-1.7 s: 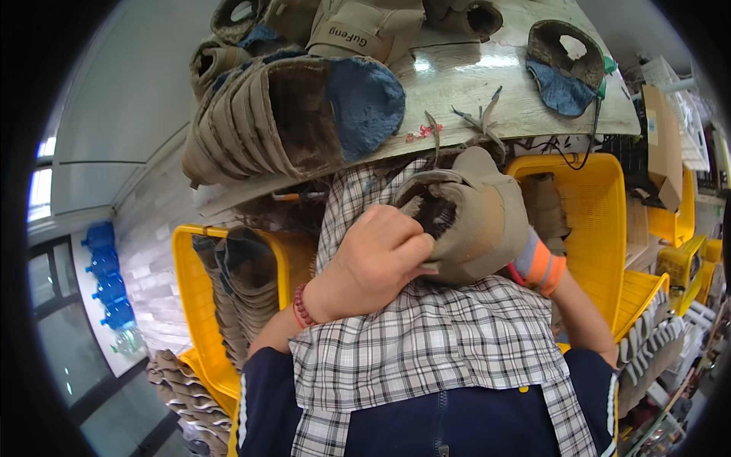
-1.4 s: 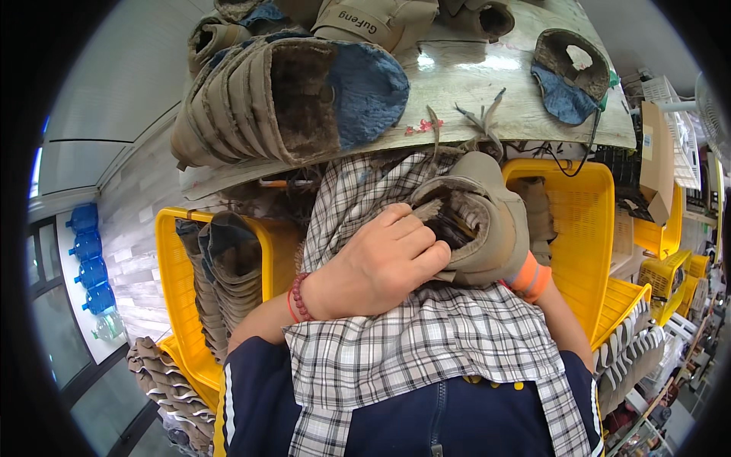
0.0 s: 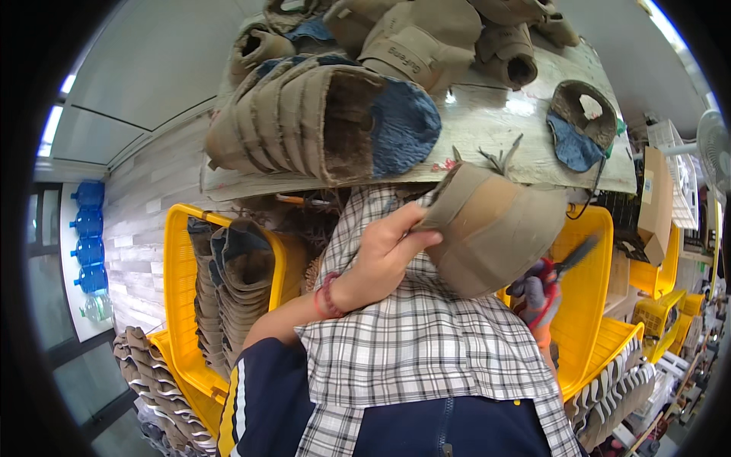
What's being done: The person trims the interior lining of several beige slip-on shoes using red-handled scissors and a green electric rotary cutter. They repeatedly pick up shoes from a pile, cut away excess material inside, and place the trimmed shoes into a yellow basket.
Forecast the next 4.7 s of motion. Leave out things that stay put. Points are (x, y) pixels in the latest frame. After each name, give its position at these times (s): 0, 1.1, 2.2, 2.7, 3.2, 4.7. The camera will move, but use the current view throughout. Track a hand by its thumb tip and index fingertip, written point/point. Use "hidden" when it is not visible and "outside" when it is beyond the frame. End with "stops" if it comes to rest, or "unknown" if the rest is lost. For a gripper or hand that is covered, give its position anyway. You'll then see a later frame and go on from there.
red-handled scissors: (551, 276) (389, 125) (478, 104) (439, 154) (497, 158) (565, 149)
beige fur-lined shoe upper: (491, 232) (407, 118) hidden hidden hidden (440, 128)
beige fur-lined shoe upper: (258, 49) (258, 49) (343, 78) (390, 130) (407, 134) hidden
left hand: (436, 238)/(439, 228) (289, 77)/(280, 68) (221, 146)/(245, 115) (277, 180)/(298, 160) (292, 184)/(312, 160) (287, 65)/(291, 51)
right hand: (526, 277)/(524, 266) (359, 133)/(363, 113) (499, 134)/(516, 97) (464, 174)/(480, 143) (496, 197)/(525, 152) (554, 132)/(564, 135)

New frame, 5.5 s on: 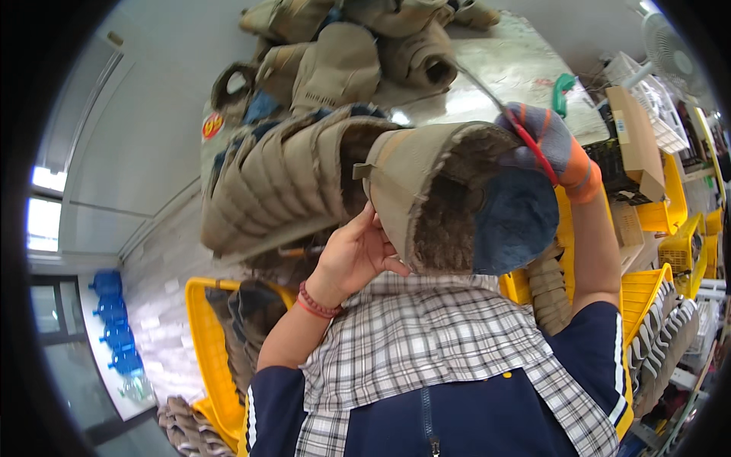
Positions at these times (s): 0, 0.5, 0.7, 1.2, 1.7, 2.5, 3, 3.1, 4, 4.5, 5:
red-handled scissors: (516, 126) (346, 159) (413, 164) (388, 255) (404, 240) (390, 232) (404, 227) (430, 224) (386, 124) (430, 149) (445, 153)
beige fur-lined shoe upper: (457, 200) (378, 248) (367, 246) (367, 256) (368, 260) (368, 263) (370, 264) (373, 263) (379, 161) (387, 163) (387, 163)
beige fur-lined shoe upper: (282, 69) (282, 69) (282, 69) (282, 69) (282, 69) (282, 69) (282, 69) (282, 69) (282, 69) (282, 69) (209, 81)
left hand: (363, 201)/(405, 209) (326, 273)/(336, 268) (326, 284)/(334, 277) (330, 287)/(337, 280) (334, 292)/(340, 284) (318, 258)/(323, 247) (318, 257)/(326, 243) (314, 261)/(325, 247) (297, 131)/(301, 133) (265, 84)/(254, 71) (178, 86)/(181, 86)
right hand: (507, 159)/(503, 132) (364, 167)/(353, 146) (414, 195)/(420, 156) (409, 254)/(403, 237) (419, 251)/(416, 226) (404, 236)/(406, 217) (414, 235)/(416, 212) (423, 250)/(432, 224) (348, 162)/(349, 135) (421, 159)/(409, 160) (431, 169)/(425, 159)

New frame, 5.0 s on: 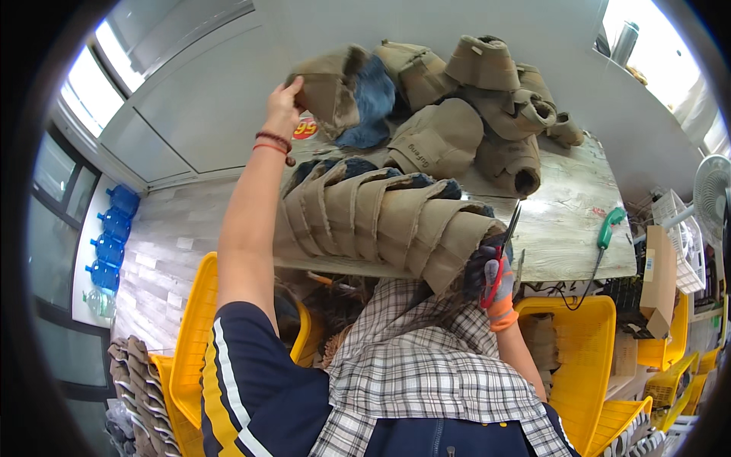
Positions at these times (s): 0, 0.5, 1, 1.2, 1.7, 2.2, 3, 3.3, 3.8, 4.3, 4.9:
red-handled scissors: (503, 254) (479, 240) (373, 254) (370, 252) (391, 224) (400, 222) (567, 309) (507, 244) (504, 230) (539, 269) (456, 230)
beige fur-lined shoe upper: (340, 95) (348, 223) (348, 253) (350, 254) (367, 257) (423, 274) (513, 299) (475, 258) (491, 229) stops
beige fur-lined shoe upper: (482, 64) (482, 64) (482, 64) (482, 64) (482, 64) (482, 64) (482, 64) (482, 64) (482, 64) (452, 54) (394, 232)
left hand: (302, 78)/(303, 78) (270, 252)/(282, 233) (285, 280)/(297, 261) (288, 277)/(300, 261) (290, 276)/(302, 260) unknown
right hand: (486, 262)/(484, 252) (491, 258)/(499, 230) (405, 259)/(404, 242) (407, 257)/(402, 248) (416, 213)/(415, 200) (434, 217)/(430, 193) (517, 306)/(536, 282) (470, 251)/(479, 231) (490, 242)/(485, 231) (533, 280)/(520, 264) (478, 249)/(483, 221)

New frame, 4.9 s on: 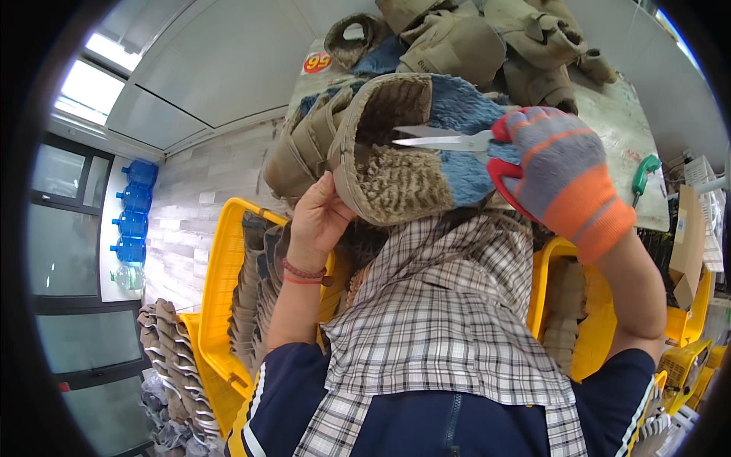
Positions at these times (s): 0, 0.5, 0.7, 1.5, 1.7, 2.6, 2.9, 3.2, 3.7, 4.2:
red-handled scissors: (482, 143) (445, 170) (452, 171) (603, 236) (562, 183) (549, 175) (550, 170) (549, 158) (442, 220) (425, 234)
beige fur-lined shoe upper: (413, 149) (409, 173) (413, 174) (556, 225) (547, 182) (542, 152) stops
beige fur-lined shoe upper: (455, 50) (455, 50) (455, 50) (455, 50) (455, 50) (462, 53) (416, 4) (381, 116) (389, 214) (394, 219)
left hand: (322, 174)/(345, 160) (334, 193)/(357, 183) (337, 194)/(359, 186) (490, 190)/(494, 169) (458, 105)/(445, 93) (423, 56)/(456, 57) outside (346, 149)/(351, 108) (361, 250)/(365, 208) (365, 249)/(369, 207)
right hand: (508, 165)/(512, 133) (467, 180)/(473, 155) (477, 185)/(486, 164) (546, 236)/(565, 214) (527, 179)/(544, 161) (549, 180)/(534, 171) (545, 173)/(541, 165) (539, 180)/(556, 157) (468, 231)/(468, 206) (458, 248)/(458, 225)

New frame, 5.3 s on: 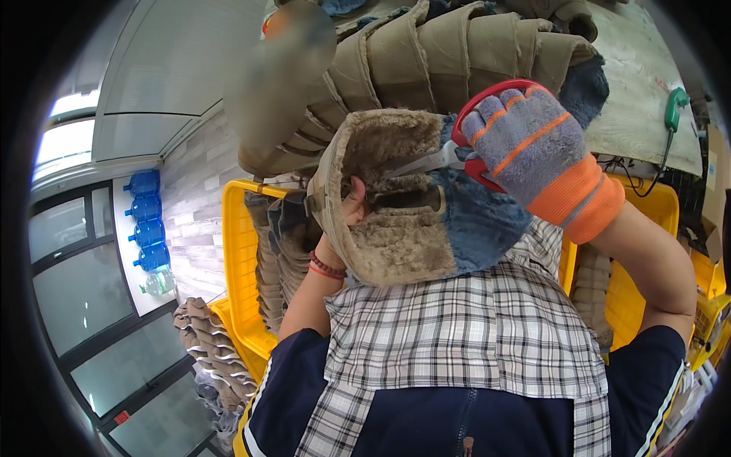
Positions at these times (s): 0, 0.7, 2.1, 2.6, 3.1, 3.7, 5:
red-handled scissors: (450, 155) (500, 145) (597, 112) (622, 134) (492, 105) (409, 132) (422, 91)
beige fur-lined shoe upper: (413, 197) (426, 203) (584, 102) (592, 102) stops
beige fur-lined shoe upper: outside outside outside outside (361, 92) hidden (416, 142)
left hand: (374, 214)/(372, 159) (394, 218)/(388, 162) outside outside (279, 170)/(291, 141) unknown
right hand: (486, 143)/(477, 119) (521, 160)/(528, 126) (581, 118)/(575, 105) (609, 139)/(605, 116) (523, 133)/(528, 87) (450, 143)/(452, 117) (464, 71)/(448, 51)

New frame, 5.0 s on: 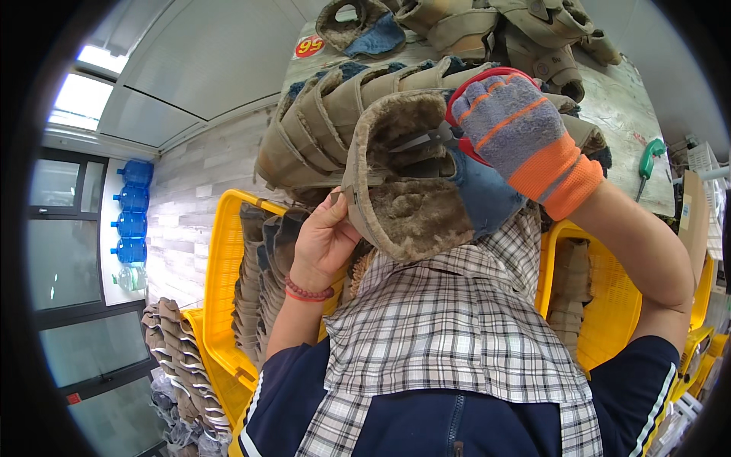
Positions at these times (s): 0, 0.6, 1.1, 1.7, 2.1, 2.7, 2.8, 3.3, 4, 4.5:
red-handled scissors: (445, 133) (531, 150) (623, 252) (587, 159) (609, 142) hidden hidden hidden (611, 134) (611, 134)
stack of nested beige shoe uppers: (383, 89) (383, 89) (383, 89) (383, 89) (383, 89) (396, 108) (388, 108) (394, 131) (421, 116) (437, 118)
beige fur-lined shoe upper: (425, 177) (447, 177) (618, 233) (581, 156) (578, 151) stops
left hand: (338, 199)/(353, 183) (354, 198)/(366, 179) (509, 107)/(503, 86) (481, 71)/(480, 68) (226, 182)/(232, 180) (264, 140)/(280, 127) (275, 129)/(289, 113) (274, 149)/(296, 123) (266, 159)/(271, 154) (397, 23)/(390, 15)
right hand: (480, 122)/(471, 105) (529, 180)/(546, 155) (596, 222)/(614, 211) (568, 155)/(571, 144) (616, 156)/(620, 156) (553, 118)/(548, 108) (539, 110)/(536, 99) (544, 121)/(538, 99) (570, 164)/(563, 154) (610, 162)/(618, 150)

